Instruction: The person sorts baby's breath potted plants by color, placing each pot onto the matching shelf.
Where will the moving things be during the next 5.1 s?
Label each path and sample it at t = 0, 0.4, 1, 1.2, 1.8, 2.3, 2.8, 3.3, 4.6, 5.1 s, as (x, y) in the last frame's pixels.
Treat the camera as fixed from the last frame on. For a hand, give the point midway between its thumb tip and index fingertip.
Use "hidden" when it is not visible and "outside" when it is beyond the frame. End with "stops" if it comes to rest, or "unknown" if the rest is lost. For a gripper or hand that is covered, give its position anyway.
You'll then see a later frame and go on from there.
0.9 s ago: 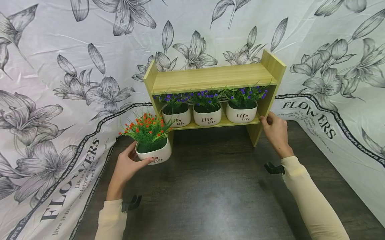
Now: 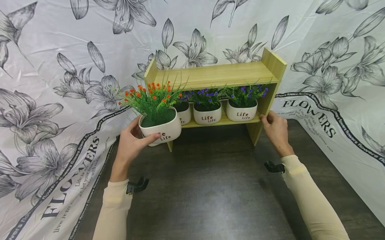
white pot with orange flowers: (159, 124) (167, 109) (186, 87) (193, 81) (217, 64) (237, 56) (243, 57) (244, 61) stops
left hand: (152, 124) (160, 110) (178, 88) (185, 80) (208, 63) (226, 54) (235, 53) (235, 58) (190, 56) (149, 79)

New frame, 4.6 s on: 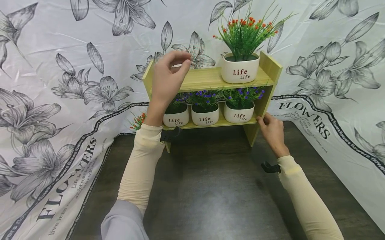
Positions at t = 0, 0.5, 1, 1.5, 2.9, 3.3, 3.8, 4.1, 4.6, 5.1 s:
white pot with orange flowers: (146, 135) (146, 135) (146, 135) (146, 135) (151, 136) (151, 136) (150, 135) (145, 133) (138, 127) (131, 113)
left hand: (189, 58) (149, 80) (126, 102) (119, 127) (147, 138) (147, 137) (146, 135) (141, 133) (134, 127) (124, 114)

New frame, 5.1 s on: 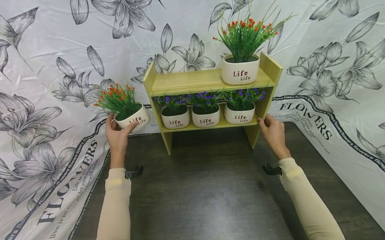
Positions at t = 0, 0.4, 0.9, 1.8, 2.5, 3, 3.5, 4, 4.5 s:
white pot with orange flowers: (131, 116) (124, 106) (119, 91) (121, 67) (157, 55) (174, 55) (183, 62) (184, 69) (183, 69)
left hand: (124, 116) (120, 105) (114, 91) (117, 68) (149, 54) (164, 53) (173, 58) (174, 66) (173, 67)

